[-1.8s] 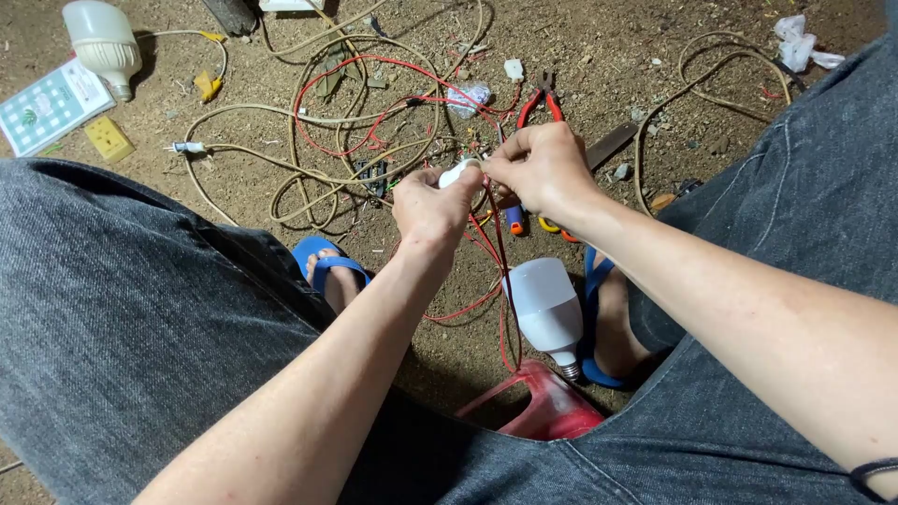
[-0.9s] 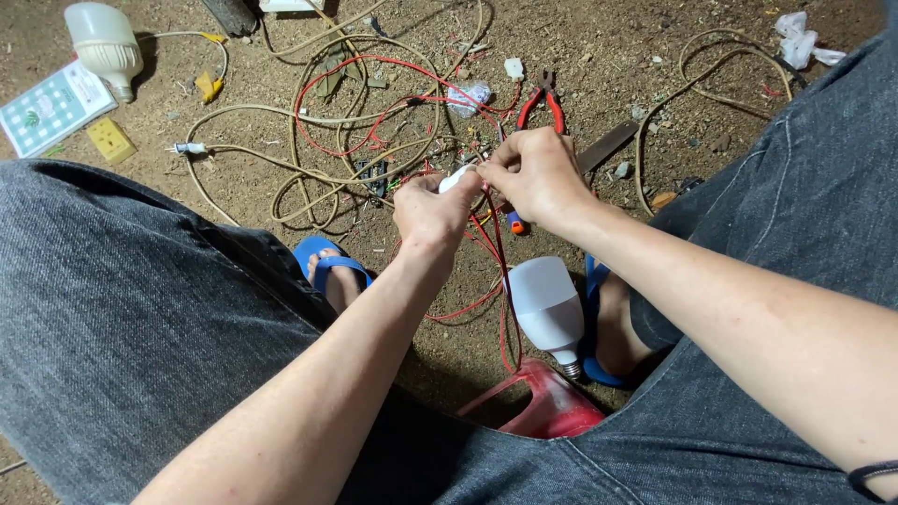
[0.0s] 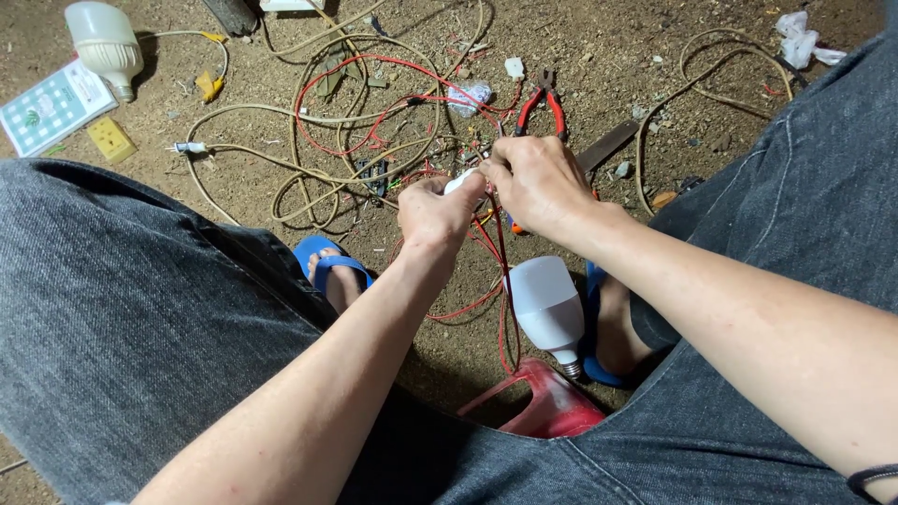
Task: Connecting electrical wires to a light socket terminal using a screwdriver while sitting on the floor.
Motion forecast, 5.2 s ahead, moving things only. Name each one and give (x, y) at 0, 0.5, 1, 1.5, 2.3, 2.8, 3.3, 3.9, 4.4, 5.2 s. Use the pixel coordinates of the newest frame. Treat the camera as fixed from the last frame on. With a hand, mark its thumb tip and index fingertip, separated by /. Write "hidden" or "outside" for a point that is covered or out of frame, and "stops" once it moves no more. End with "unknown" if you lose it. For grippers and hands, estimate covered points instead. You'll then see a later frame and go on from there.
white light socket: (459, 182) (462, 184) (463, 187) (464, 186) (462, 182) (460, 184) (460, 184) (479, 188) stops
right hand: (494, 165)/(487, 183) (504, 162)/(498, 191) (507, 171)/(501, 201) (505, 167)/(501, 198) (501, 154)/(493, 179) (502, 164)/(494, 184) (500, 163)/(502, 179) (496, 144)/(503, 155) (497, 157)/(495, 154) (498, 171)/(496, 146)

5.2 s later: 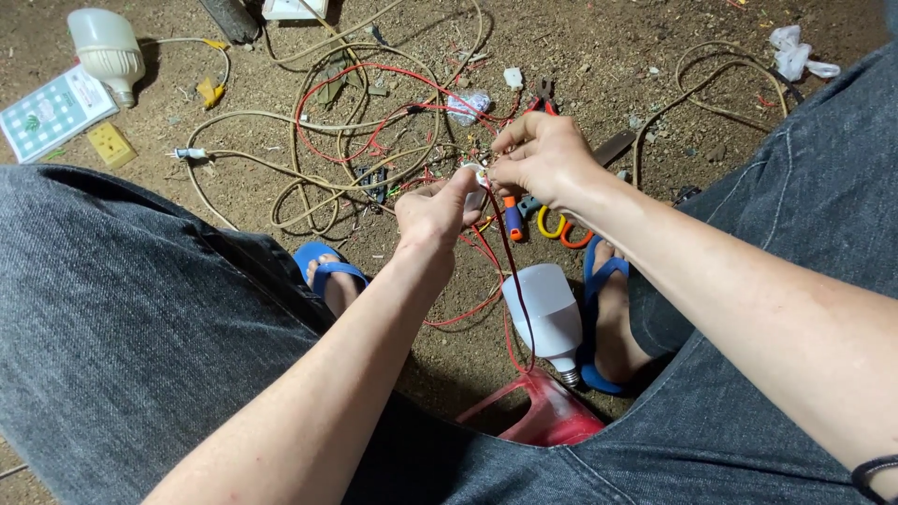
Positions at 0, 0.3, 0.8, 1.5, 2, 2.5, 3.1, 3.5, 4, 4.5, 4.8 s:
white light socket: (474, 187) (475, 183) (466, 174) (465, 171) (464, 170) (464, 171) (463, 175) stops
left hand: (478, 181)/(465, 191) (480, 177)/(462, 188) (478, 171)/(462, 179) (485, 174)/(453, 169) (479, 170)/(455, 171) (480, 170)/(455, 171) (481, 179)/(447, 177) stops
right hand: (500, 172)/(498, 147) (503, 171)/(501, 132) (505, 166)/(504, 134) (506, 162)/(514, 138) (510, 165)/(515, 129) (509, 162)/(513, 126) (505, 170)/(510, 131) (508, 172)/(505, 137) (503, 167)/(498, 160) stops

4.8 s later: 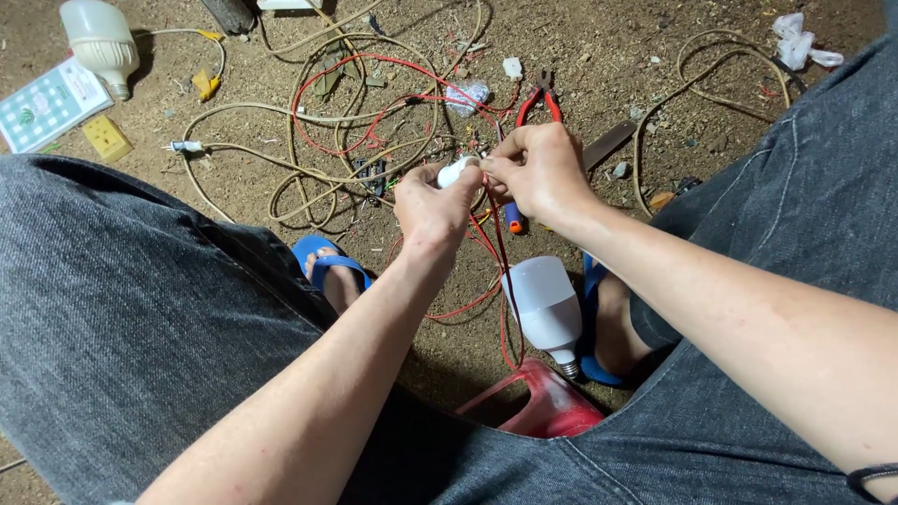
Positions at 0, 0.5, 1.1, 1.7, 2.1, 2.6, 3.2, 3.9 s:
white light socket: (456, 173) (458, 175) (463, 174) (480, 185) (492, 196) (480, 196) (478, 188) (468, 186)
red electrical wire: (505, 265) (507, 267) (510, 266) (521, 271) (533, 275) (522, 276) (515, 270) (504, 271)
left hand: (478, 170)/(445, 173) (480, 172)/(447, 179) (487, 172)/(456, 177) (497, 185)/(485, 191) (496, 189)/(487, 202) (485, 185)/(473, 199) (480, 182)/(467, 193) (483, 190)/(462, 196)
right hand: (495, 161)/(494, 160) (497, 165)/(493, 174) (497, 149)/(498, 188) (497, 134)/(516, 194) (524, 100)/(520, 196) (505, 168)/(498, 159) (504, 167)/(499, 173) (508, 181)/(504, 194)

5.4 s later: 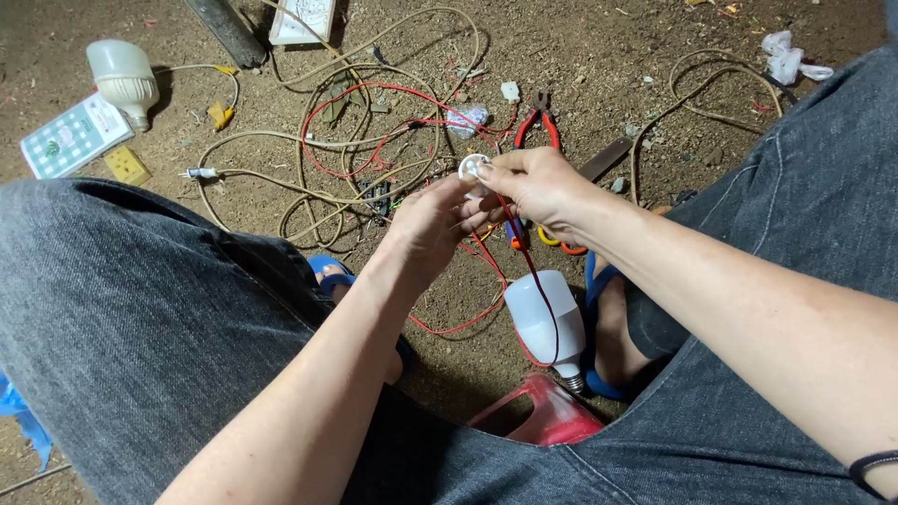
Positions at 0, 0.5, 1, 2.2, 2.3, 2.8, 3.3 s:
white light socket: (476, 175) (471, 177) (471, 173) (483, 191) stops
left hand: (478, 177)/(476, 173) (472, 169)/(465, 182) (478, 172)/(464, 177) (485, 182)/(479, 199) (489, 187)/(480, 206) (478, 191)/(476, 215) (477, 190)/(474, 208)
right hand: (480, 166)/(493, 164) (483, 171)/(499, 162) (488, 179)/(506, 154) (494, 180)/(502, 177) (496, 184)/(506, 180) (495, 186)/(508, 198) (484, 187)/(500, 200)

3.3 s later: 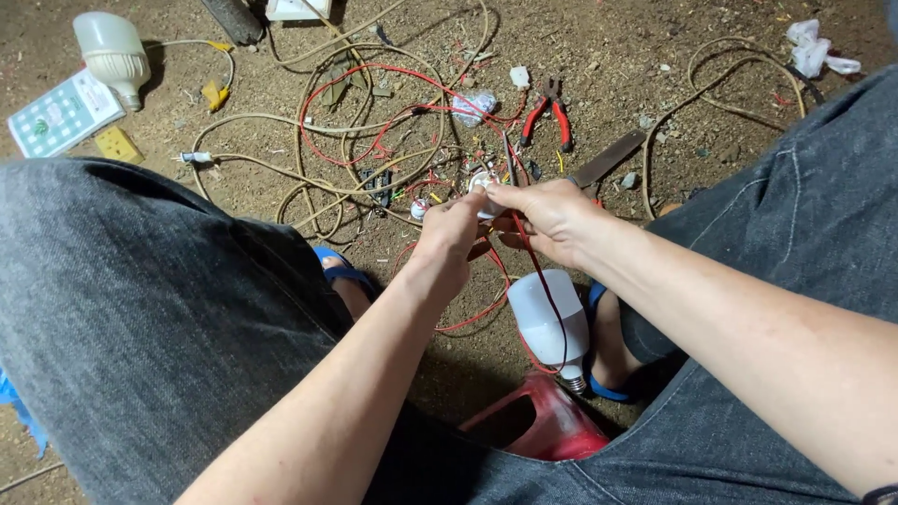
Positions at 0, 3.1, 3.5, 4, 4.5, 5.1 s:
white light socket: (485, 194) (486, 211) (478, 219) (463, 197) (459, 189) (461, 188)
red electrical wire: (542, 276) (529, 288) (524, 296) (504, 287) (515, 285) (518, 287)
right hand: (485, 188)/(500, 201) (489, 205)/(489, 223) (474, 211)/(483, 226) (466, 190)/(471, 203) (459, 186)/(469, 197) (458, 183)/(473, 195)

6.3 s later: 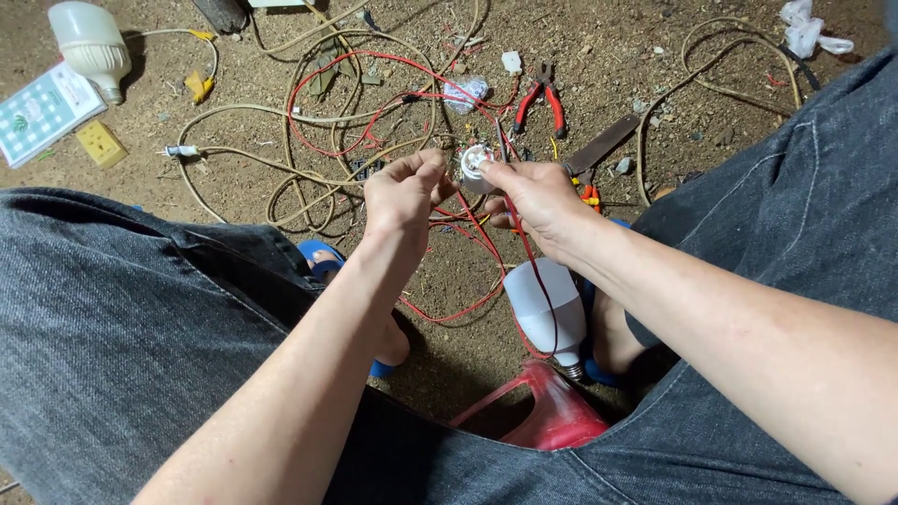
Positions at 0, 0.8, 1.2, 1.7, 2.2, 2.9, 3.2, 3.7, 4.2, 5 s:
white light socket: (477, 168) (478, 168) (476, 171) (469, 168) (462, 165) (462, 180) stops
red electrical wire: (533, 267) (516, 264) (510, 266) (503, 261) (508, 261) (497, 263) (495, 263) (485, 267) (490, 268) (492, 265)
left hand: (439, 156)/(435, 153) (483, 159)/(476, 161) (481, 157)/(476, 161) (472, 151)/(467, 158) (460, 147)/(458, 151) (453, 155)/(457, 157) (448, 153)/(453, 155) (445, 155)/(452, 157) (449, 157)/(455, 160) (450, 162)/(456, 163)
right hand: (478, 160)/(489, 174) (481, 160)/(485, 176) (481, 168)/(484, 179) (484, 164)/(490, 173) (482, 167)/(487, 174) (479, 174)/(489, 179) (474, 172)/(483, 172) (485, 155)/(498, 151) (470, 168)/(464, 156) (495, 139)/(499, 133)

